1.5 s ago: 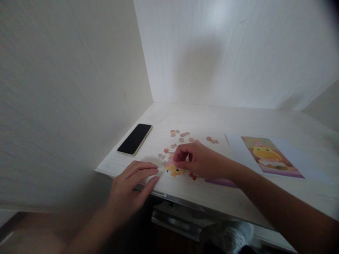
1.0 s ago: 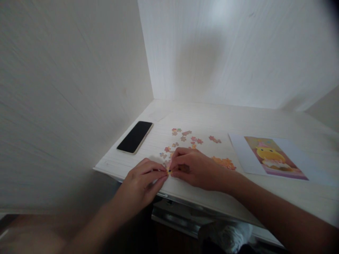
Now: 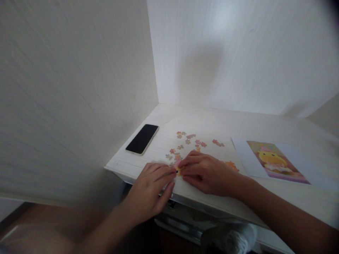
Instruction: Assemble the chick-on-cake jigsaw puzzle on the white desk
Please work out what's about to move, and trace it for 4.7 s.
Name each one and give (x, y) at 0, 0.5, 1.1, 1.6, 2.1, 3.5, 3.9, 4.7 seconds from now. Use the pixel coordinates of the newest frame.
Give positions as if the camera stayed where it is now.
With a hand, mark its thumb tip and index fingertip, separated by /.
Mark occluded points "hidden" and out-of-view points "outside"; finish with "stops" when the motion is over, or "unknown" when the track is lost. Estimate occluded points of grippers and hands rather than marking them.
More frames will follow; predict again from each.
cake puzzle section with purple border: (231, 169) (231, 169) (231, 169) (231, 169) (231, 169) (231, 169) (228, 171) (242, 183)
left hand: (171, 185)/(181, 175) (172, 186)/(181, 174) (174, 130)/(179, 128) (177, 132)/(179, 133) (178, 135)/(178, 133) (206, 192)/(216, 180) (210, 197)/(212, 169) (206, 164)/(211, 154)
right hand: (186, 177)/(178, 179) (185, 179)/(179, 177) (233, 128)/(227, 116) (222, 132)/(215, 125) (204, 149)/(194, 149) (217, 129)/(218, 133) (233, 168)/(229, 168) (267, 195)/(237, 183)

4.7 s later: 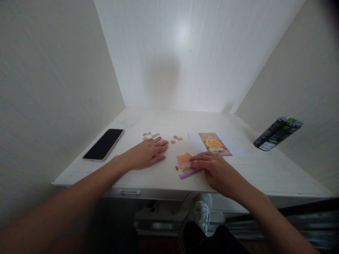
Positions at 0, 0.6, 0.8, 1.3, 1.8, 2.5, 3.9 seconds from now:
chick head puzzle section: hidden (144, 161) (148, 166) (151, 165) (153, 169) stops
cake puzzle section with purple border: (188, 165) (175, 165) (171, 166) (170, 168) (172, 169) (173, 169) hidden
left hand: (165, 158)/(170, 148) (136, 181)/(148, 168) (145, 178)/(154, 169) (152, 176)/(158, 161) (156, 181)/(162, 161) (159, 178)/(164, 154) (154, 174)/(160, 156)
right hand: (206, 170)/(187, 167) (183, 180)/(167, 172) (181, 181)/(163, 178) (177, 181)/(164, 179) (174, 181)/(165, 179) (174, 181)/(165, 178) (166, 163)/(159, 163)

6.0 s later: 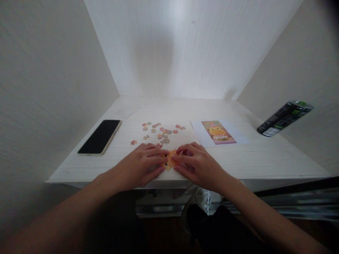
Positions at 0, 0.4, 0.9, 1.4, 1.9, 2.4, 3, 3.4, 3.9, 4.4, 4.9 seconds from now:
left hand: (164, 169)/(172, 163) (162, 169)/(171, 159) (162, 169)/(171, 159) (163, 168)/(172, 160) (165, 170)/(172, 163) (164, 168)/(171, 158) (161, 170)/(170, 164) (164, 171)/(171, 167) (166, 173)/(173, 169) (162, 181)/(176, 170) (162, 181)/(174, 167)
right hand: (177, 167)/(173, 163) (176, 167)/(172, 162) (177, 167)/(173, 162) (177, 166)/(173, 162) (177, 167)/(174, 163) (177, 166)/(173, 162) (176, 175)/(169, 168) (178, 171)/(172, 170) (178, 170)/(173, 171) stops

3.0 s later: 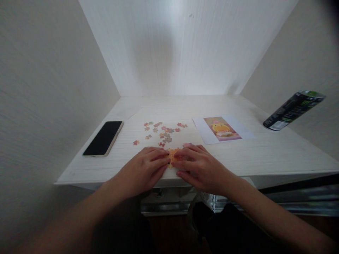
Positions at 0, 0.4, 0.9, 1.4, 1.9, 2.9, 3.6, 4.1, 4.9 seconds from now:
chick head puzzle section: (169, 158) (169, 157) (168, 156) (169, 154) (169, 154) (164, 155) (162, 143) (164, 147) (164, 147)
cake puzzle section with purple border: (177, 157) (178, 157) (178, 157) (179, 157) (180, 157) (182, 157) (172, 160) (165, 164) (165, 164)
yellow puzzle piece with chick eye: hidden hidden hidden hidden hidden (166, 160) (160, 148) stops
left hand: (165, 169)/(173, 163) (167, 170)/(174, 166) (170, 172)/(177, 167) (166, 180)/(179, 169) (166, 180)/(178, 166) (156, 158)/(161, 153) (154, 128)/(163, 126) (153, 129)/(156, 127) (164, 146)/(169, 137)
right hand: (180, 173)/(172, 167) (182, 170)/(176, 169) (182, 169)/(176, 169) (182, 168)/(178, 169) (182, 169)/(179, 170) (181, 168)/(179, 160) (167, 162)/(170, 150) (167, 133)/(163, 132) (171, 131)/(165, 131)

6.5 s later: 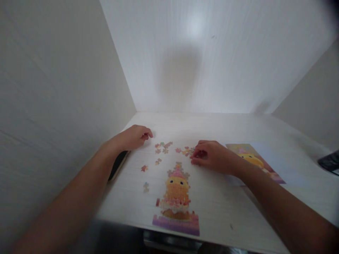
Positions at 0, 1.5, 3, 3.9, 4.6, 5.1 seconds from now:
red-orange puzzle piece: (144, 168) (144, 168) (151, 162) (151, 162) (183, 150) (192, 194)
left hand: (146, 138)/(152, 138) (161, 154)/(161, 154) (147, 166)/(151, 163) (149, 165)/(150, 163) (185, 153)/(181, 149) (176, 209)/(172, 183)
right hand: (195, 159)/(195, 159) (203, 148)/(196, 145) (201, 137)/(205, 144) (198, 142)/(200, 147) (186, 152)/(184, 152) (197, 196)/(194, 197)

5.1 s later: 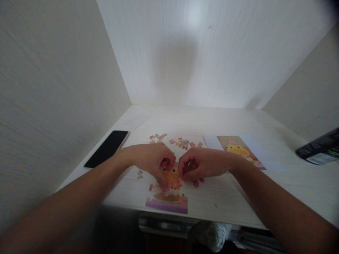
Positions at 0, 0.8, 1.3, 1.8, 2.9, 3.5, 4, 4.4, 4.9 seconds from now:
red-orange puzzle piece: (182, 179) (190, 179) (194, 180) (194, 180) (194, 180) (194, 180) (194, 180) hidden hidden
pink-orange puzzle piece: hidden hidden hidden hidden (183, 176) (189, 169) (178, 177) (179, 177) (181, 179)
left hand: (167, 192)/(164, 171) (169, 156)/(158, 154) (145, 137)/(152, 136) (149, 139)/(151, 139) (171, 189)/(167, 169) (171, 191)/(168, 169) (173, 187)/(165, 166) (171, 189)/(165, 167) (170, 190)/(165, 168)
right hand: (186, 180)/(184, 181) (191, 181)/(188, 182) (204, 126)/(199, 123) (200, 130)/(194, 126) (187, 177)/(186, 176) (190, 167)/(189, 168) (183, 180)/(182, 181) (184, 181)/(184, 181) (186, 189)/(186, 181)

